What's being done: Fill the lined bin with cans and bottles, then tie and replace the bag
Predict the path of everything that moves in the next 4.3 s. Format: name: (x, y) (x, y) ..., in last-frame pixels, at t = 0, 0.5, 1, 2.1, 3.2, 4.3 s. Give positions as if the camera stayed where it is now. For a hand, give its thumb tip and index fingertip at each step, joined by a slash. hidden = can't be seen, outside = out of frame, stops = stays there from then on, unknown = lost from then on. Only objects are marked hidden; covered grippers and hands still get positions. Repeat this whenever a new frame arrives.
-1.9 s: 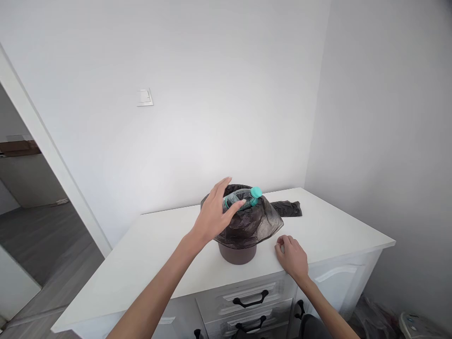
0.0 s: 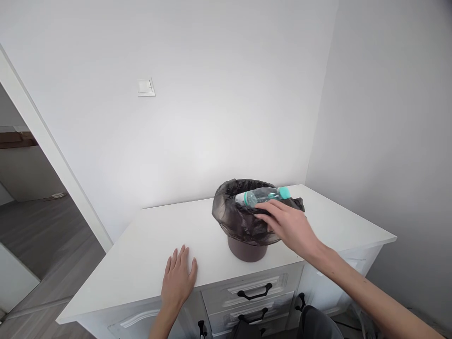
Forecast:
clear plastic bottle with teal cap: (262, 196) (340, 187) (355, 184) (355, 184) hidden (246, 201)
mauve plastic bin: (248, 232) (315, 218) (333, 213) (333, 213) hidden (236, 236)
filled black trash bag: (251, 213) (322, 202) (344, 200) (344, 200) hidden (235, 222)
right hand: (257, 212)/(252, 210) (326, 202)/(323, 197) (309, 220)/(307, 209) (268, 230)/(268, 222) unknown

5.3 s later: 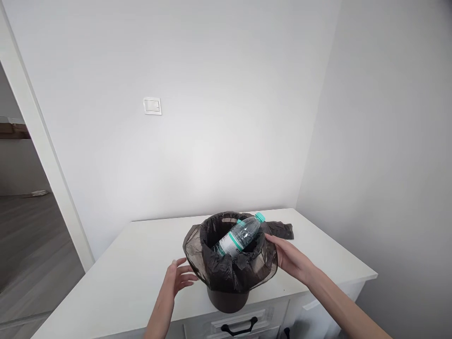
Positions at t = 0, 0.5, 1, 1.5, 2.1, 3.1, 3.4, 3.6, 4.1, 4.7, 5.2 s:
filled black trash bag: (230, 254) (233, 236) (233, 226) (231, 226) (232, 232) (234, 232) (235, 236) (238, 237) (242, 234) (237, 250) (238, 246)
left hand: (175, 261)/(191, 259) (196, 226)/(186, 241) (159, 226)/(153, 231) unknown
right hand: (265, 236)/(261, 238) (272, 200)/(277, 212) (315, 226)/(310, 225) (267, 221)/(263, 213) (274, 186)/(277, 203) (239, 209)/(247, 219) (236, 213)/(240, 221) (231, 218)/(232, 218) (245, 207)/(249, 221) (228, 230)/(228, 224) (224, 209)/(220, 223)

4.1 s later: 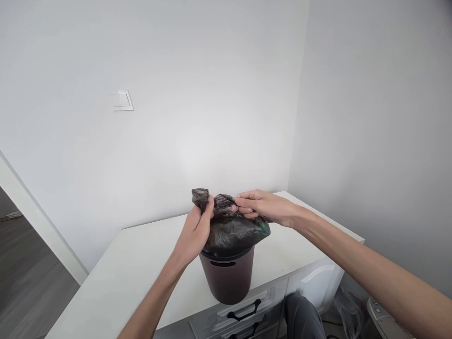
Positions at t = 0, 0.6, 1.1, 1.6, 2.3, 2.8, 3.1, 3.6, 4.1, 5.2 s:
mauve plastic bin: (228, 264) (228, 264) (228, 264) (228, 264) (228, 264) (228, 264) (228, 264) (228, 264) (228, 264) (224, 273)
filled black trash bag: (231, 231) (228, 245) (230, 240) (234, 235) (230, 234) (229, 237) (227, 235) (225, 237) (226, 241) hidden
left hand: (215, 197)/(215, 214) (220, 208)/(216, 225) (223, 225)/(212, 198) (214, 222)/(225, 217) (206, 208)/(220, 219) (225, 201)/(233, 211) (221, 201)/(229, 206) (216, 207)/(216, 201) (211, 210)/(213, 208) (210, 275)/(202, 248)
right hand: (231, 202)/(238, 216) (214, 230)/(215, 223) (208, 208)/(206, 223) (208, 201)/(225, 224) (237, 199)/(219, 205) (231, 211)/(219, 214) (230, 209)/(222, 212) (238, 216)/(231, 226) (253, 257)/(246, 267) unknown

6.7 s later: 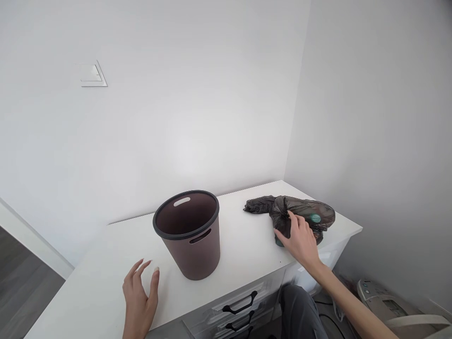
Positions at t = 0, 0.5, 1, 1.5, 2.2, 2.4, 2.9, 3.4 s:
empty black trash bag: (259, 204) (259, 204) (256, 209) (232, 287) outside outside outside outside
left hand: (156, 272)/(151, 260) (168, 278)/(162, 268) (166, 282)/(160, 273) (170, 304)/(174, 293) outside outside outside (173, 328)/outside
right hand: (281, 224)/(289, 212) (245, 234)/(245, 224) (244, 227)/(248, 224) (240, 296)/(233, 289) outside/(214, 333) outside/(210, 335) (218, 306)/(210, 304) (239, 286)/(241, 306)

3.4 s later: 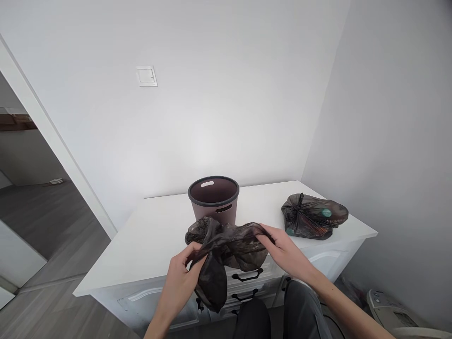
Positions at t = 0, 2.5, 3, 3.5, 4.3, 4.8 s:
empty black trash bag: (222, 252) hidden (186, 207) (199, 215) (203, 207) (212, 209)

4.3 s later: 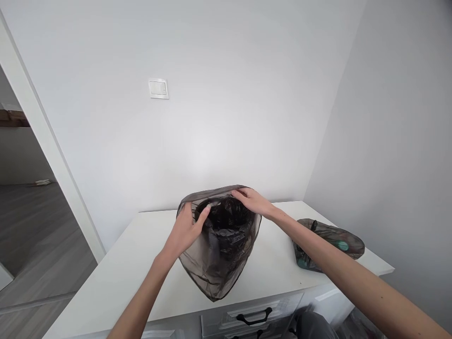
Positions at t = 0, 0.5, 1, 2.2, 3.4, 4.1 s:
mauve plastic bin: (227, 237) (227, 237) (227, 237) (274, 207) stops
empty black trash bag: (220, 237) (225, 236) (228, 237) (274, 197) (280, 199) (280, 199)
left hand: (210, 209)/(203, 197) (194, 220)/(204, 219) (186, 255)/(188, 251) (197, 274)/(192, 258) (195, 273)/(194, 264) (197, 271)/(191, 256)
right hand: (232, 191)/(226, 191) (246, 208)/(239, 219) (258, 225)/(255, 223) (276, 202)/(272, 193) (261, 259)/(257, 247) (262, 258)/(257, 246)

